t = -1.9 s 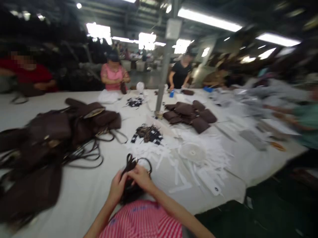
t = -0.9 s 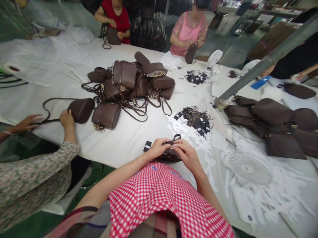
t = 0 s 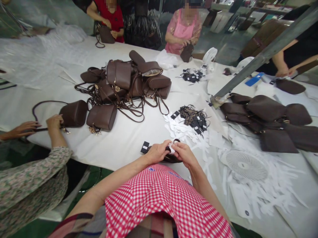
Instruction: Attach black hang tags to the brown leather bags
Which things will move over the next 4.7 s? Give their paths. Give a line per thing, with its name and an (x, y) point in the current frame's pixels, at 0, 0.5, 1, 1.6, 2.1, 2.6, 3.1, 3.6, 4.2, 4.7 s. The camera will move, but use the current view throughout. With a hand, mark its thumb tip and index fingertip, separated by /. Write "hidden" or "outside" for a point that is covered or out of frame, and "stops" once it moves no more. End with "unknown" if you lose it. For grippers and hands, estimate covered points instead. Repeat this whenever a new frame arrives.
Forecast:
brown leather bag with black hang tag: (170, 157) (170, 157) (170, 157) (171, 156) (176, 158) (172, 156) (167, 157) (166, 157) (165, 154) (166, 152)
left hand: (168, 153)/(172, 143) (168, 151)/(171, 144) (167, 150)/(170, 145) (168, 150)/(169, 150) (168, 155)/(171, 150) (166, 147)/(172, 148) (165, 145)/(168, 137) (162, 156)/(164, 157) (164, 157)/(167, 157) (163, 160)/(160, 163)
right hand: (171, 145)/(173, 149) (170, 145)/(173, 150) (171, 144)/(173, 141) (170, 140)/(170, 142) (173, 135)/(172, 137) (171, 132)/(170, 131) (170, 149)/(173, 147) (171, 153)/(170, 153) (171, 157)/(163, 152) unknown

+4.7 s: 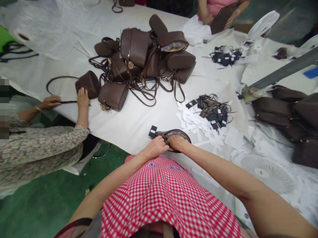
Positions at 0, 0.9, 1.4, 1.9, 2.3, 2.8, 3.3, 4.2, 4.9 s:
brown leather bag with black hang tag: (173, 140) (170, 140) (172, 140) (171, 138) (175, 136) (177, 138) (182, 138) (181, 139) (179, 138)
left hand: (168, 148)/(165, 150) (163, 145)/(161, 148) (164, 144)/(161, 146) (161, 142)/(161, 144) (178, 148)/(172, 146) (181, 142)/(178, 143) (181, 144)/(185, 142) (185, 139)/(186, 142) (182, 136)/(184, 138)

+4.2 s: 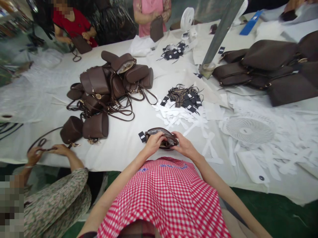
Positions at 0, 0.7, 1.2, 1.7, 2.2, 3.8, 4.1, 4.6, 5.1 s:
brown leather bag with black hang tag: (162, 138) (161, 138) (161, 139) (159, 140) (158, 139) (149, 139) (153, 139) (161, 144) (157, 142)
left hand: (163, 137)/(166, 140) (160, 136)/(163, 137) (162, 145)/(163, 138) (166, 147)/(171, 135) (167, 140)/(169, 142) (156, 143)/(157, 141) (154, 141)/(158, 136) (150, 140)/(151, 137) (148, 142)/(149, 137)
right hand: (171, 147)/(171, 134) (173, 144)/(174, 141) (172, 149)/(174, 146) (176, 144)/(175, 142) (173, 144)/(175, 141) unknown

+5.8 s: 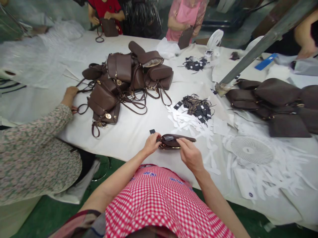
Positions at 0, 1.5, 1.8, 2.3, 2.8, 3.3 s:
brown leather bag with black hang tag: (172, 141) (183, 143) (183, 142) (185, 146) stops
left hand: (160, 143)/(161, 138) (176, 158)/(182, 155) (177, 156)/(181, 152) (174, 155)/(180, 156) (177, 157)/(179, 153) (176, 152)/(178, 150)
right hand: (182, 147)/(176, 137) (187, 149)/(185, 150) (185, 150)/(183, 152) (187, 155)/(185, 151) (185, 150)/(188, 149) (187, 147)/(185, 151)

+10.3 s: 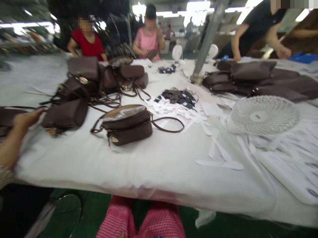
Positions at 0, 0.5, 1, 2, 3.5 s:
brown leather bag with gold charm and long strap: (128, 126) (128, 126) (131, 126) (136, 127) (136, 122)
bunch of black hang tags: hidden hidden hidden (179, 102) (192, 139)

